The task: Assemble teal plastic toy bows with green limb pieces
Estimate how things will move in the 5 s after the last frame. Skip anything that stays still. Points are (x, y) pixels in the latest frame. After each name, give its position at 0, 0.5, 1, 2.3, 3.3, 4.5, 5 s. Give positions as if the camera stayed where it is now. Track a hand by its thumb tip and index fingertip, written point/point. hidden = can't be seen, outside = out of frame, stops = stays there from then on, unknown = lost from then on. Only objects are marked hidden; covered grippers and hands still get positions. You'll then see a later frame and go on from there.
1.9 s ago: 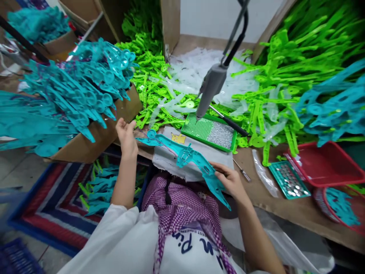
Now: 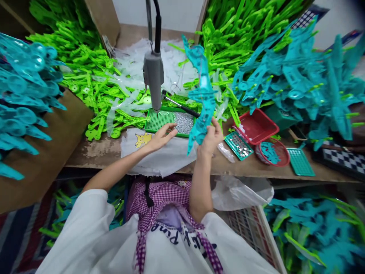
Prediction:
teal plastic bow body: (204, 95) (186, 114) (189, 115) (186, 115) (188, 113) (189, 113) (196, 151)
thin LED wire string: (169, 124) (168, 103) (167, 80) (165, 80) (166, 80) hidden hidden
left hand: (177, 130)/(178, 126) (190, 148)/(185, 138) (191, 149)/(186, 138) (191, 150)/(186, 139) (192, 149)/(187, 138) (194, 151)/(188, 139) (174, 155)/(170, 143)
right hand: (210, 126)/(211, 116) (222, 146)/(219, 143) (236, 140)/(233, 139) (189, 136)/(184, 131) (198, 134)/(196, 134) (191, 130)/(204, 115) (200, 164)/(205, 149)

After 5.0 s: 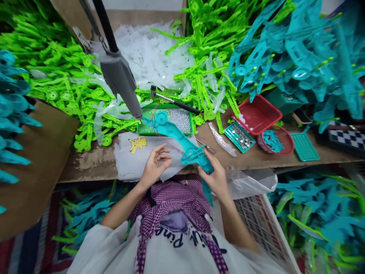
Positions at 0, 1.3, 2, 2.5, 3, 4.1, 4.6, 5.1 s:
teal plastic bow body: (193, 154) (169, 155) (172, 155) stops
thin LED wire string: hidden (123, 182) (157, 169) (144, 190) (157, 178) (141, 164) (140, 185) (105, 184)
left hand: (170, 161)/(164, 147) (145, 168)/(142, 161) (171, 159)/(168, 156) (161, 161)/(158, 157) (175, 163)/(174, 161) (147, 162)/(143, 158) (156, 174)/(155, 167) (116, 153)/(116, 147)
right hand: (199, 166)/(203, 149) (163, 155)/(164, 156) (171, 157)/(170, 154) (179, 161)/(178, 155) (176, 161)/(177, 153) (198, 149)/(196, 145) (144, 174)/(144, 175) (241, 145)/(245, 149)

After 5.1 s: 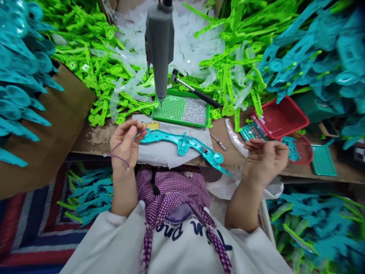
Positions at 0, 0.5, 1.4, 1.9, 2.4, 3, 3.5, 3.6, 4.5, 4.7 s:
thin LED wire string: (122, 156) (157, 145) (192, 164) (182, 165) (201, 152) (201, 153) (190, 154) (189, 153) (186, 151) (182, 148)
left hand: (137, 127)/(135, 122) (163, 121)/(164, 118) (195, 166)/(196, 166) (175, 158)/(174, 162) (175, 148)/(170, 140) (182, 144)/(173, 144) stops
right hand: (267, 141)/(269, 146) (278, 160)/(292, 162) (193, 167)/(194, 174) (188, 165)/(187, 168) (202, 150)/(201, 154) (207, 154)/(206, 159) (197, 153)/(196, 160) (194, 152)/(194, 158) (190, 152)/(191, 156) (188, 149)/(189, 153)

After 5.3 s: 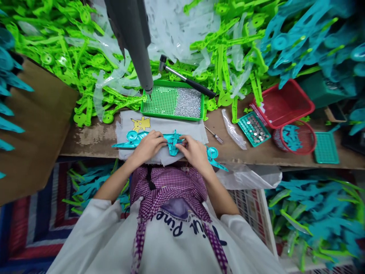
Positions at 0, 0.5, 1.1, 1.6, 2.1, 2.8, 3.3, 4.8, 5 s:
thin LED wire string: (170, 142) (164, 138) (153, 133) (128, 131) (125, 133) (112, 131) (117, 129) (117, 135) (122, 133)
left hand: (166, 144)/(168, 143) (155, 141)/(155, 141) (147, 131)/(144, 132) (118, 134)/(112, 134) (119, 138)/(114, 139) (105, 119)/(106, 123) (114, 122)/(100, 125) (113, 123)/(117, 121) (119, 129)/(122, 124)
right hand: (178, 144)/(179, 139) (181, 146)/(177, 145) (196, 150)/(190, 143) (199, 157)/(199, 154) (200, 153)/(194, 149) (193, 127)/(189, 126) (180, 159)/(184, 159) (212, 131)/(218, 127) (223, 112)/(219, 104)

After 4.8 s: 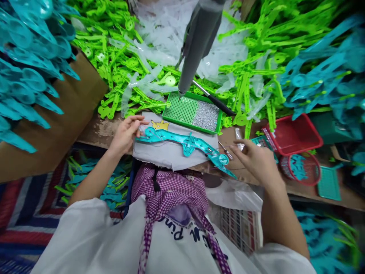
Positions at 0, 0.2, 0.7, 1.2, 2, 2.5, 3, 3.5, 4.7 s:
thin LED wire string: (143, 132) (148, 131) (153, 146) (164, 143) (169, 149) (148, 150) (142, 152) stops
translucent plastic limb cover: (127, 95) (127, 95) (127, 95) (127, 95) (127, 95) (127, 95) (127, 95) (127, 95) (126, 121)
left hand: (141, 120)/(142, 119) (144, 127)/(146, 123) (143, 127)/(145, 123) (156, 138)/(156, 134) (167, 149)/(167, 150) (122, 130)/(124, 135) (121, 139)/(119, 139) (126, 129)/(131, 126) (142, 138)/(142, 135)
right hand: (229, 145)/(233, 143) (243, 130)/(239, 122) (176, 159)/(166, 145) (172, 147)/(170, 149) (174, 152)/(171, 152) (176, 160)/(169, 154) (189, 160)/(185, 147) (189, 162)/(184, 149) (133, 123)/(133, 123)

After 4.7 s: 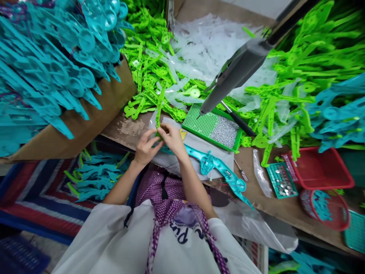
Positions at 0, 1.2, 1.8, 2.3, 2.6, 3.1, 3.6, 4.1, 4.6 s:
thin LED wire string: (170, 156) (170, 156) (167, 160) (182, 148) (178, 139) (163, 133) (150, 127) (147, 131) (139, 127)
green plastic limb piece: (159, 110) (163, 133) (163, 134) (165, 135) (164, 133) (164, 135) (162, 137) stops
translucent plastic limb cover: (152, 123) (143, 121) stops
left hand: (162, 141)/(161, 138) (162, 155)/(162, 154) (167, 168)/(163, 161) (175, 153)/(176, 153) (178, 133)/(175, 135) (148, 135)/(149, 137) (156, 137)/(156, 138) (157, 144)/(160, 138) (157, 138)/(155, 140)
right hand: (156, 126)/(155, 125) (169, 142)/(171, 141) (183, 145)/(178, 140) (188, 150)/(178, 148) (191, 149)/(186, 147) (192, 155)/(187, 145) (160, 138)/(163, 143) (167, 139)/(169, 145) (152, 136)/(156, 140)

